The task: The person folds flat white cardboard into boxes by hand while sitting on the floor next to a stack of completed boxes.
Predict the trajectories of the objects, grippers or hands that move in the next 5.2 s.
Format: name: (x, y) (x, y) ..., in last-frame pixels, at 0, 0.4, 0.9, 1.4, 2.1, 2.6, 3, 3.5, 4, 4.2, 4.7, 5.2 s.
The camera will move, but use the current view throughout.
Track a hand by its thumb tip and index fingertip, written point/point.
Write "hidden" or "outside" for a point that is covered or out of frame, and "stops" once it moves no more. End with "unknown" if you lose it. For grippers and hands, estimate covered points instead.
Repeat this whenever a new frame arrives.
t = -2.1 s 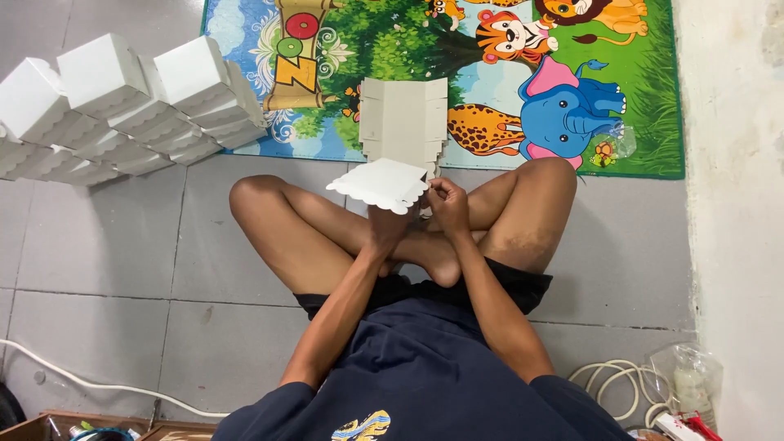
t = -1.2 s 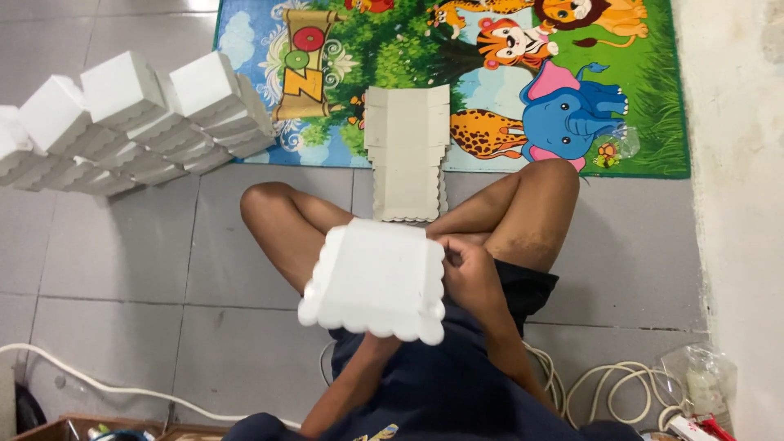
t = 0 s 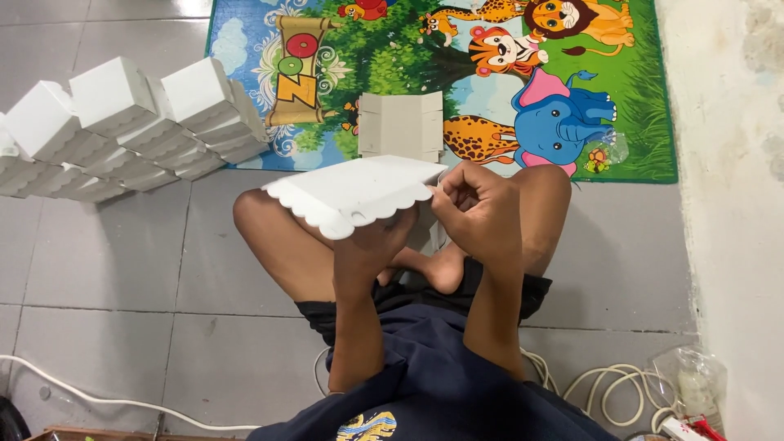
white scalloped cardboard box: (361, 196) (364, 201) (356, 207) (357, 198) (364, 189) (365, 194) (360, 195) (388, 218) (379, 203) (382, 195) (444, 200) (417, 187)
left hand: (402, 203)/(409, 189) (404, 198)/(410, 195) (412, 190)/(396, 189) (411, 210)/(407, 202) (408, 192)/(411, 181) (368, 199)/(371, 192) (358, 209)/(362, 204) (360, 215)/(363, 211) (421, 211)/(425, 208) (419, 218)/(423, 215) (420, 231)/(444, 238) (448, 219)/(448, 200)
right hand: (432, 187)/(440, 201) (427, 191)/(435, 201) (432, 182)/(439, 195) (431, 184)/(438, 195) (429, 182)/(430, 202) (435, 178)/(438, 193) (430, 184)/(440, 194) (447, 168)/(433, 155) (474, 161)/(445, 162) (519, 148)/(466, 147) (530, 136)/(475, 122) (450, 173)/(457, 146)

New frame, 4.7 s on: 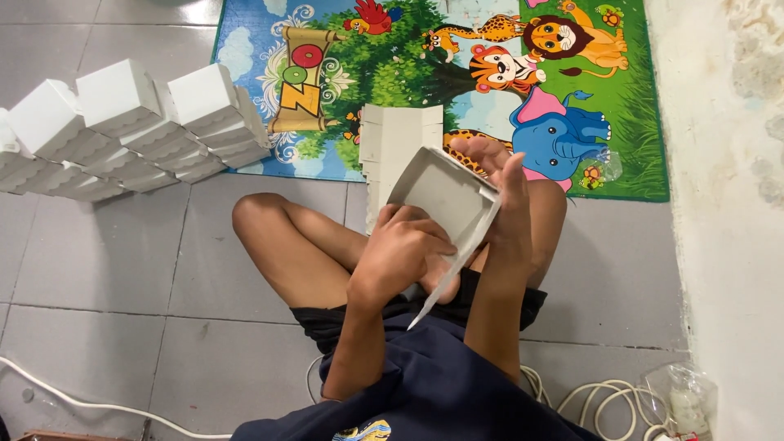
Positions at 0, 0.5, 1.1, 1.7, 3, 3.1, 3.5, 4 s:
white scalloped cardboard box: (446, 211) (421, 196) (385, 160) (389, 172) (379, 181) (379, 178) stops
left hand: (422, 239)/(445, 247) (450, 229)/(450, 210) (418, 195)/(422, 192) (412, 197)/(406, 194) (409, 198)/(407, 204) (406, 197)/(405, 203) (412, 193)/(411, 202) (408, 194)/(411, 204)
right hand: (530, 152)/(478, 137) (454, 184)/(460, 159) (435, 189)/(440, 184) (434, 186)/(432, 191) (418, 192)/(419, 188) stops

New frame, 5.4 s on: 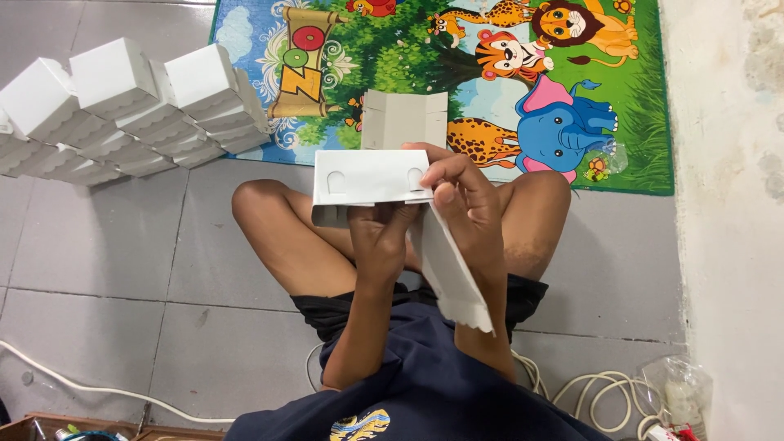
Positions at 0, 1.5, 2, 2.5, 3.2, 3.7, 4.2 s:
white scalloped cardboard box: (398, 198) (409, 189) (410, 221) (410, 224) (411, 206) (406, 202) (401, 209)
left hand: (417, 194)/(407, 166) (352, 166)/(353, 173) (372, 175)/(364, 147) (358, 172)/(370, 155) (375, 172)/(369, 165) (384, 176)/(371, 173) (351, 184)/(347, 177)
right hand: (443, 187)/(424, 188) (504, 147)/(452, 148) (464, 162)/(448, 144) (450, 164)/(466, 125) (452, 146)/(463, 145) (441, 148)/(458, 157) (446, 178)/(458, 160)

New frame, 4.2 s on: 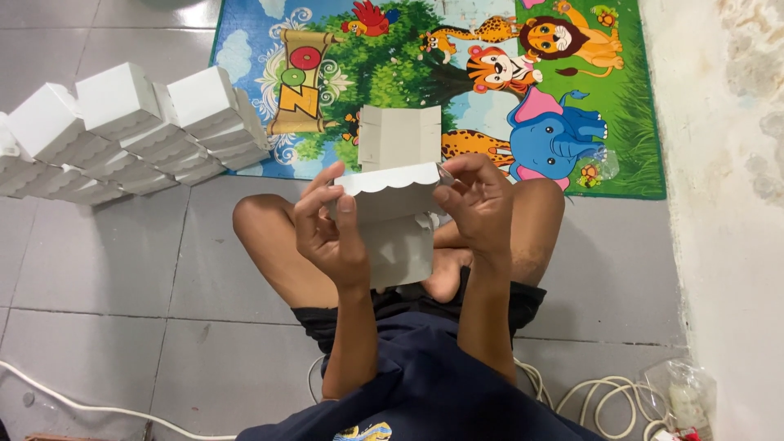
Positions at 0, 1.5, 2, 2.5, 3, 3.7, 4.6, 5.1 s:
white scalloped cardboard box: (394, 218) (384, 183) (373, 181) (361, 172) (379, 166) (378, 184) (405, 174) (406, 177)
left hand: (345, 195)/(341, 188) (430, 205)/(398, 183) (381, 179)/(380, 176) (394, 189)/(397, 187) (408, 197)/(409, 195) (408, 194)/(408, 196) (420, 202)/(419, 192) (390, 189)/(408, 183)
right hand: (438, 188)/(448, 170) (416, 181)/(428, 177) (397, 195)/(402, 189) (404, 191)/(409, 189) (410, 187)/(420, 188) (414, 188)/(419, 187) (422, 199)/(434, 197) (412, 198)/(420, 194)

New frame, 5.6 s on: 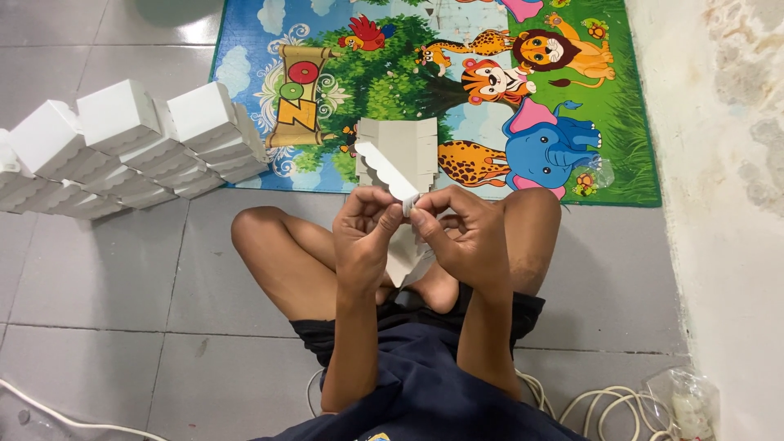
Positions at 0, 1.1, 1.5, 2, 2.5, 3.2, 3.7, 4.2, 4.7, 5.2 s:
white scalloped cardboard box: (399, 206) (401, 212) (410, 180) (388, 193) (386, 212) (378, 185) (402, 195) (411, 243) (405, 219) (407, 267)
left hand: (396, 204)/(389, 200) (398, 219)/(383, 220) (425, 233)/(410, 212) (444, 242)/(452, 230) (390, 195)/(397, 216) (441, 243)/(431, 240) (435, 226)/(427, 221) (405, 215)/(403, 214) (375, 208)/(381, 196) (389, 230)/(401, 215)
right hand: (410, 212)/(414, 209) (410, 227)/(425, 210) (471, 196)/(460, 149) (463, 190)/(465, 161) (403, 243)/(403, 210) (435, 202)/(433, 187) (425, 192)/(430, 177) (422, 230)/(409, 217) (401, 217)/(397, 212) (422, 223)/(425, 214)

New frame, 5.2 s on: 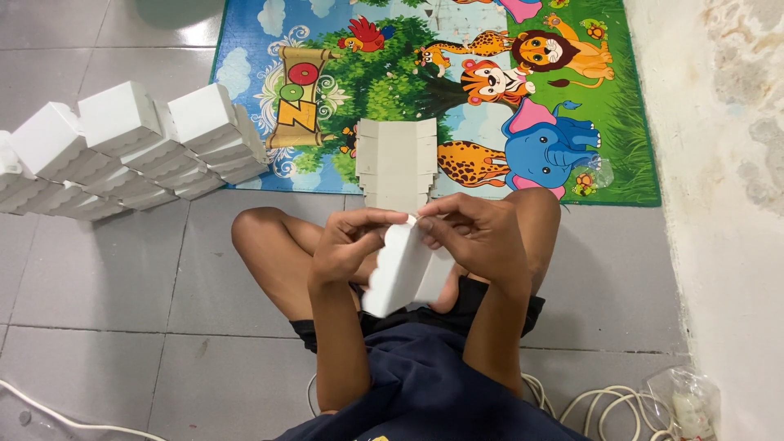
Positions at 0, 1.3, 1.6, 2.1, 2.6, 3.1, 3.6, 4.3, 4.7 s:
left hand: (389, 230)/(401, 215) (414, 230)/(412, 226) (418, 231)/(417, 229) (399, 254)/(417, 228) (414, 240)/(417, 228) (417, 232)/(409, 224) (419, 232)/(412, 224) (418, 232)/(417, 228) (416, 234)/(417, 234)
right hand: (422, 222)/(424, 213) (424, 226)/(423, 219) (426, 232)/(424, 225) (424, 229)/(423, 226) (423, 227)/(421, 222) (427, 233)/(425, 226) (431, 232)/(429, 229) (427, 231)/(425, 232) (420, 236)/(423, 232)

